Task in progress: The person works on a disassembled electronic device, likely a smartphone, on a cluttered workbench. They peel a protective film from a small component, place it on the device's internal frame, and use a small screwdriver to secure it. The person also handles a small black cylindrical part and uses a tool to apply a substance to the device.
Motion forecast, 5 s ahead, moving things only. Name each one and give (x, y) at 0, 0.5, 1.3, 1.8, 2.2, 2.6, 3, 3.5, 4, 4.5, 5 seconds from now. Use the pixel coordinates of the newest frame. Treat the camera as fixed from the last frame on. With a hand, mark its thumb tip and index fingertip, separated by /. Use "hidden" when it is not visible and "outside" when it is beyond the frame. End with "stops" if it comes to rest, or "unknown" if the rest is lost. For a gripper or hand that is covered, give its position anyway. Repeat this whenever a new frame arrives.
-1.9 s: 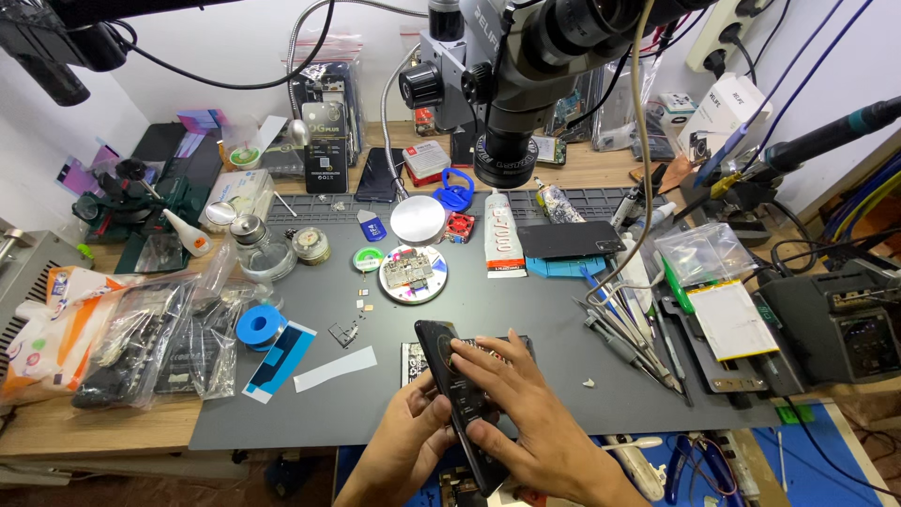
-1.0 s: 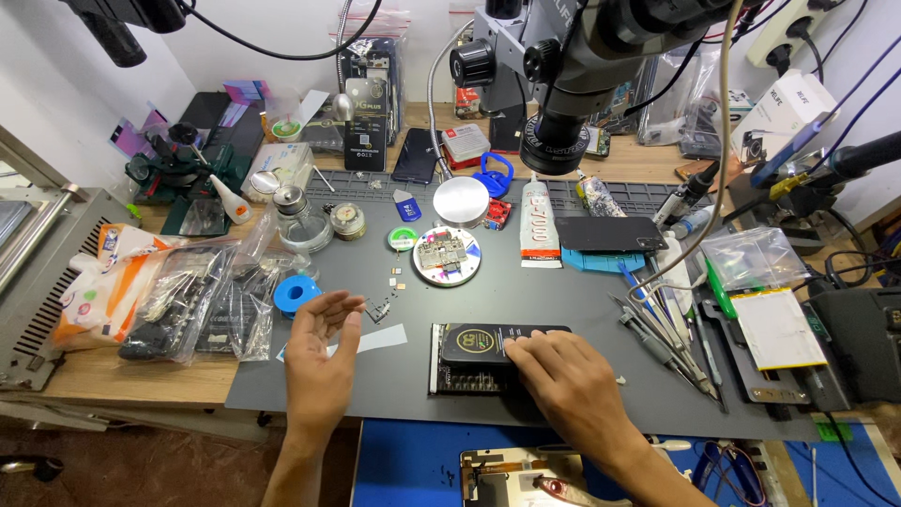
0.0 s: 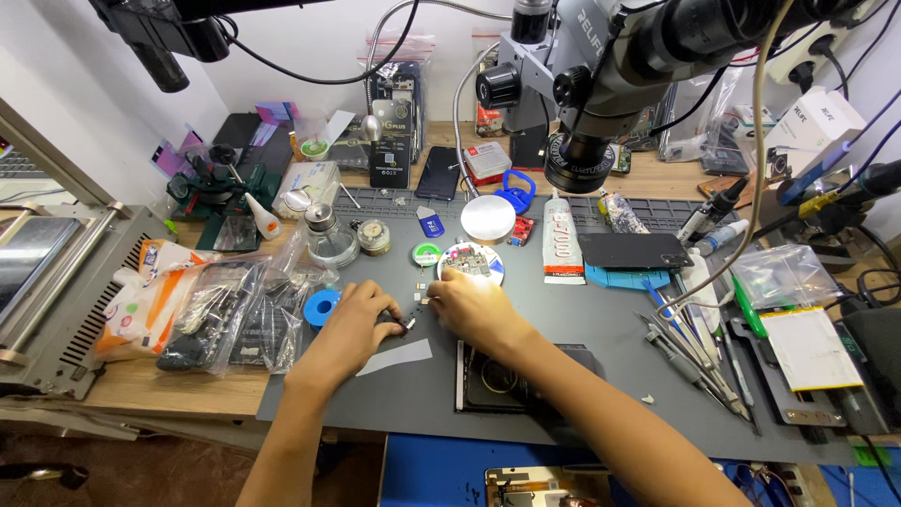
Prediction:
black SIM tray: (396, 321) (384, 297) (454, 330) (426, 326) (415, 355) (439, 371) (442, 370) (449, 376) (398, 379) (389, 349) (394, 346)
small SIM card: (417, 297) (417, 297) (417, 297) (417, 297) (417, 297) (417, 297) (417, 297) (417, 297) (417, 297) (411, 308) (404, 319)
left hand: (397, 331)/(396, 323) (389, 302)/(388, 297) (448, 332)/(454, 328) (419, 329)/(424, 333) (411, 353)/(398, 343) (426, 365)/(415, 355) (437, 366)/(427, 356) (446, 374)/(437, 366) (399, 359)/(397, 355) (382, 342)/(385, 342) (382, 341)/(389, 335)
right hand: (434, 303)/(439, 303) (425, 318)/(437, 302) (459, 344)/(453, 333) (465, 334)/(451, 327) (458, 355)/(454, 350) (450, 366)/(446, 354) (455, 363)/(449, 355) (461, 364)/(453, 346) (420, 338)/(414, 326) (425, 286)/(431, 297) (405, 321)/(404, 318)

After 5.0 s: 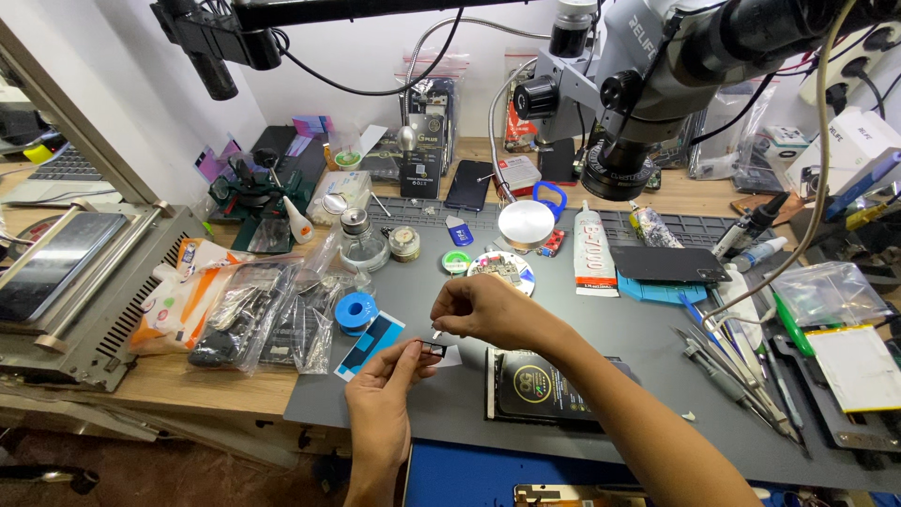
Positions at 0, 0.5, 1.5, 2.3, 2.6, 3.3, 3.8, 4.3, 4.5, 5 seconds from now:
black smartphone: (555, 389) (555, 389) (555, 389) (555, 389) (555, 389) (555, 389) (555, 389) (576, 382) (569, 383) (566, 382)
black SIM tray: (432, 348) (432, 351) (422, 344) (425, 346) (432, 345) (428, 345) (473, 326) (589, 303) (593, 302) (598, 300)
small SIM card: (436, 325) hidden hidden hidden hidden hidden (468, 328) (583, 303) (587, 302) (591, 300)
small SIM card: (451, 294) (451, 294) hidden (444, 308) (442, 335) (461, 328) (475, 323) (588, 302) stops
left hand: (414, 347)/(420, 342) (421, 350)/(426, 340) (410, 346)/(405, 348) (414, 347)/(409, 348) (418, 348)/(413, 350) (420, 350)/(413, 346) (432, 355)/(429, 336) (561, 407)/(561, 352) (559, 430)/(558, 346) (564, 440)/(562, 347)
right hand: (438, 326)/(437, 324) (432, 347)/(435, 347) (448, 295)/(461, 296) (454, 306)/(447, 306) (445, 338)/(439, 334) (434, 343)/(438, 342) (483, 317)/(484, 316) (604, 299)/(600, 296) (611, 297)/(607, 291) (616, 296)/(610, 291)

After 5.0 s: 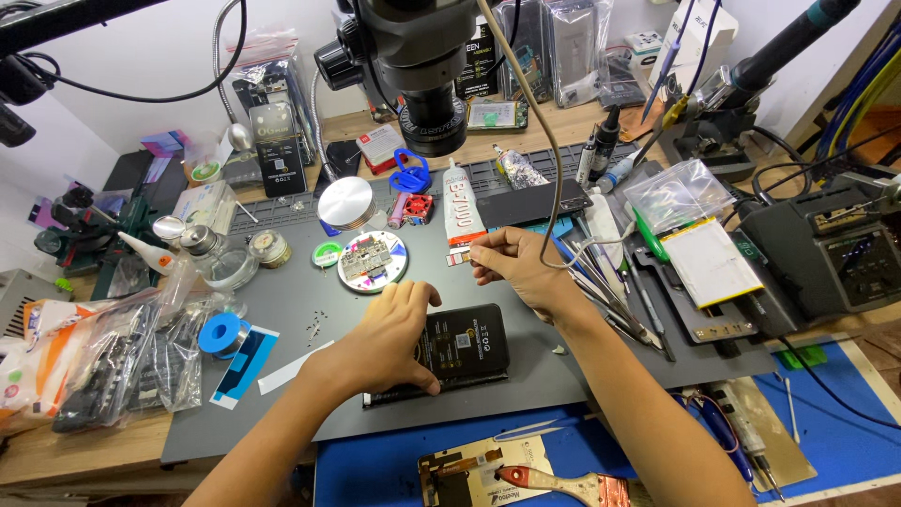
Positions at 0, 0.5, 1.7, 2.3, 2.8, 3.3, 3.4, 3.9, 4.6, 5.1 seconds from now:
black smartphone: (445, 346) (433, 339) (330, 328) (334, 318) (318, 319) (278, 323) (297, 342) (434, 358) (427, 361) (425, 361)
black SIM tray: (460, 258) (458, 256) (384, 353) (390, 349) (381, 340) hidden hidden hidden hidden hidden
small SIM card: (456, 259) (454, 257) (382, 355) hidden hidden hidden hidden hidden hidden hidden
left hand: (443, 404)/(433, 314) (438, 400)/(438, 293) (340, 333)/(328, 301) (346, 335)/(315, 291) (333, 332)/(288, 298) (301, 342)/(236, 309) (314, 363)/(247, 329) (406, 370)/(419, 331) (298, 339)/(302, 341) (308, 341)/(309, 354)
right hand: (474, 249)/(473, 244) (472, 248)/(473, 244) (394, 345)/(398, 340) (392, 348)/(397, 347) (393, 339)/(379, 340) (396, 348)/(390, 370) (437, 308)/(412, 304) (444, 335)/(425, 320) (427, 365)/(431, 332) (430, 347)/(426, 319)

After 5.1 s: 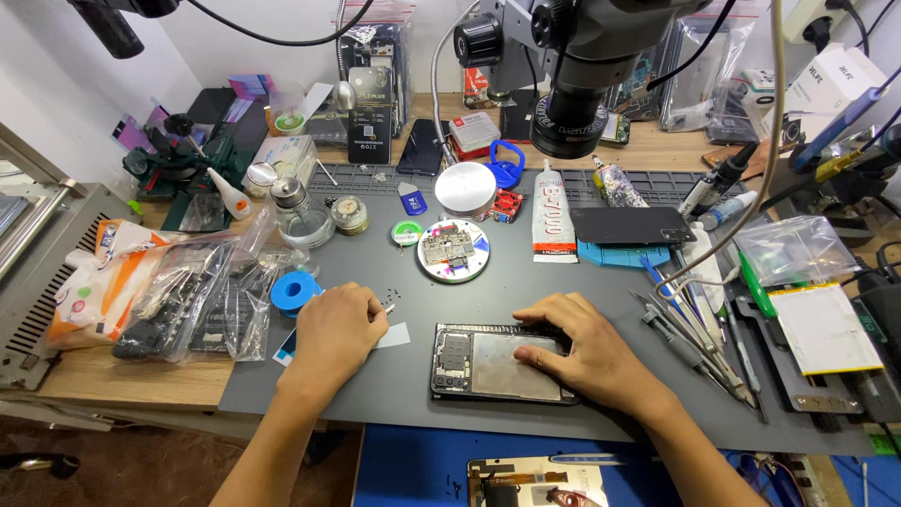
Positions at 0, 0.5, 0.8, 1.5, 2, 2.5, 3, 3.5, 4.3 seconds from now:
small metal bracket: (389, 308) (356, 305) (417, 324) (456, 334) (464, 344) (456, 350) (460, 351) (456, 344) (464, 357)
left hand: (376, 314)/(375, 327) (363, 300)/(361, 307) (415, 331)/(411, 333) (456, 349)/(451, 349) (436, 356)/(446, 344) (447, 355)/(449, 355) (431, 362)/(452, 348) (449, 357)/(447, 366) (418, 363)/(449, 363)
right hand: (516, 352)/(513, 321) (519, 346)/(517, 320) (530, 321)/(524, 314) (465, 330)/(465, 338) (474, 331)/(483, 348) (459, 358)/(453, 349) (477, 347)/(466, 353) (464, 337)/(466, 345) (468, 355)/(483, 366)

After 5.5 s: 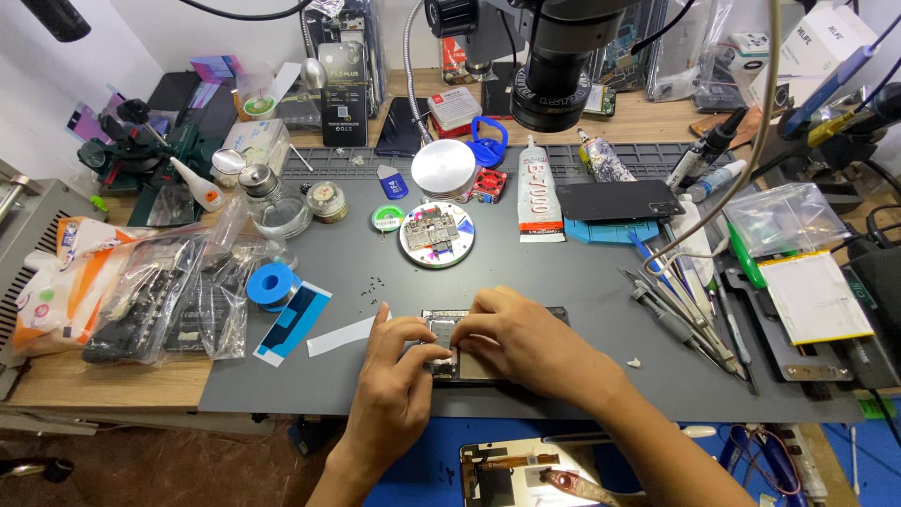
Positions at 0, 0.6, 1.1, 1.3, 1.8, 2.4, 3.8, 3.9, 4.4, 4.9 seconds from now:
small metal bracket: (455, 352) (431, 374) (409, 395) (409, 395) (409, 395) hidden hidden hidden hidden hidden
dark precision screwdriver: (672, 324) (672, 324) (602, 287) (616, 308) (614, 297) (475, 303) (431, 319) (431, 319) stops
left hand: (417, 358)/(445, 355) (395, 383)/(411, 362) (333, 338)/(327, 313) (317, 295)/(323, 288) (382, 287)/(380, 288) (420, 328)/(409, 320) (426, 342)/(440, 325) (425, 343)/(439, 325) (407, 350)/(434, 353) (414, 359)/(448, 353)
right hand: (460, 344)/(455, 347) (441, 334)/(436, 332) (605, 305)/(618, 292) (618, 322)/(621, 301) (615, 307)/(638, 262) (472, 321)/(503, 260) (454, 333)/(440, 287) (454, 331)/(440, 285) (460, 336)/(464, 279) (459, 341)/(452, 288)

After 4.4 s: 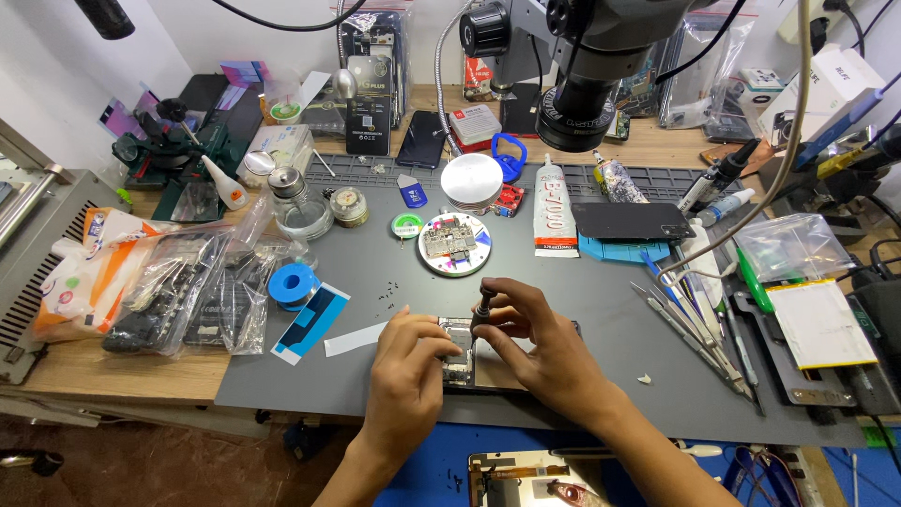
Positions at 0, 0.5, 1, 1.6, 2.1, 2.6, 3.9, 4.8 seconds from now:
dark precision screwdriver: (481, 311) (480, 316) (480, 317) (478, 315) (476, 313) (481, 307) (444, 281) (377, 279)
left hand: (429, 351)/(455, 355) (434, 361)/(468, 356) (432, 356)/(460, 354) (428, 356)/(454, 351) (433, 355)/(457, 353) (434, 358)/(456, 345) (443, 327)/(443, 305) (402, 324)/(402, 305)
right hand: (481, 339)/(488, 285) (481, 344)/(478, 293) (472, 346)/(479, 295) (474, 339)/(476, 299) (476, 346)/(474, 292) (479, 343)/(480, 285) (455, 324)/(454, 261) (475, 350)/(477, 344)

